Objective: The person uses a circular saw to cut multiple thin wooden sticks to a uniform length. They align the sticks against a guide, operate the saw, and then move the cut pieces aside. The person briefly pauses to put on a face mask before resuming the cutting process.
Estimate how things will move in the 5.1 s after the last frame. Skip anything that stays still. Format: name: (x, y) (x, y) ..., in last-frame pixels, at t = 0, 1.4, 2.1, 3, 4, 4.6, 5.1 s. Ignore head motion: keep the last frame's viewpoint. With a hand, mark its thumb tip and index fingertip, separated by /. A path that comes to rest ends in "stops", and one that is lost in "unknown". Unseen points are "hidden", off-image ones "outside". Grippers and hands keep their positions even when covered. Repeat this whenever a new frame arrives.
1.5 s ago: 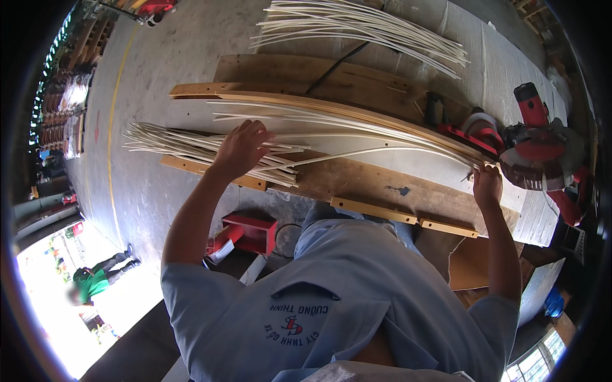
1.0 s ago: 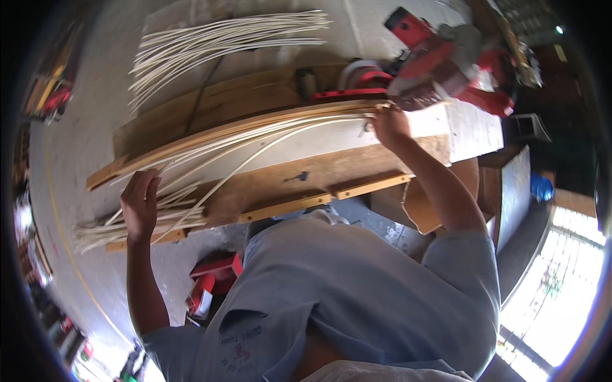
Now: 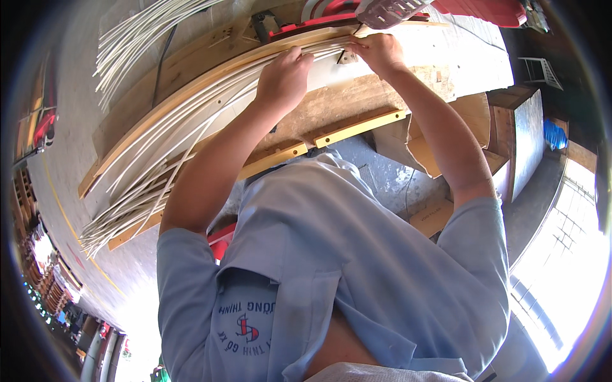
bunch of thin wooden sticks: (208, 95) (226, 88) stops
left hand: (303, 67)/(309, 61) (315, 66)/(323, 58) (314, 61)/(317, 56) (322, 64)/(338, 53) stops
right hand: (342, 47)/(351, 44) (344, 49)/(342, 48) (343, 56)/(343, 51) (342, 64)/(358, 49) (335, 65)/(357, 50) stops

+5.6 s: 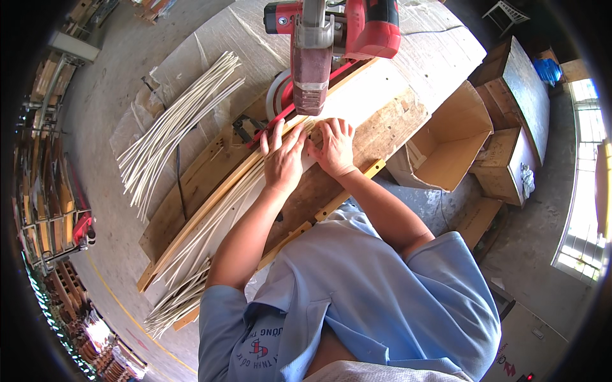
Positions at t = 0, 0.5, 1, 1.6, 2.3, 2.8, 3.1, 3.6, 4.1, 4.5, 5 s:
right hand: (309, 142)/(317, 124) (309, 140)/(315, 125) (313, 131)/(311, 130) (307, 132)/(294, 130) (316, 138)/(321, 128) (312, 138)/(315, 128) (309, 145)/(306, 138) (314, 153)/(307, 144) (312, 158)/(307, 148) (310, 156)/(307, 149) (316, 152)/(307, 143)

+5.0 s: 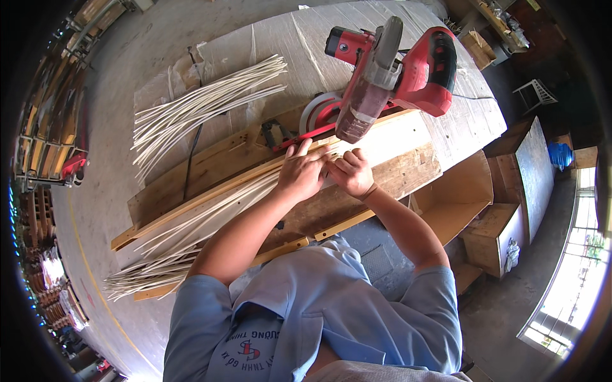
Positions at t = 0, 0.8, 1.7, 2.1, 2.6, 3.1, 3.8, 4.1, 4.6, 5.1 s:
bunch of thin wooden sticks: (237, 197) (241, 192) (241, 194) (240, 195) (233, 192) (236, 191) (231, 189) (226, 186) (234, 178) (247, 170)
red circular miter saw: (384, 78) (384, 78) (384, 78) (384, 78) (384, 78) (384, 78) (384, 78) (384, 78) (375, 76) (385, 112)
left hand: (318, 173)/(328, 156) (318, 165)/(326, 155) (314, 167)/(327, 152) (318, 168)/(328, 153) (312, 163)/(319, 152) (313, 169)/(319, 157) (315, 164)/(326, 156) (303, 162)/(310, 151) (308, 161)/(316, 152) (307, 160)/(317, 151)
right hand: (333, 176)/(328, 165) (336, 162)/(339, 157) (326, 156)/(347, 162) (329, 149)/(346, 161) (325, 145)/(340, 158) (325, 150)/(342, 161) (368, 135)/(367, 147) (414, 12)/(412, 35) (417, 34)/(411, 47) (410, 71)/(432, 80)

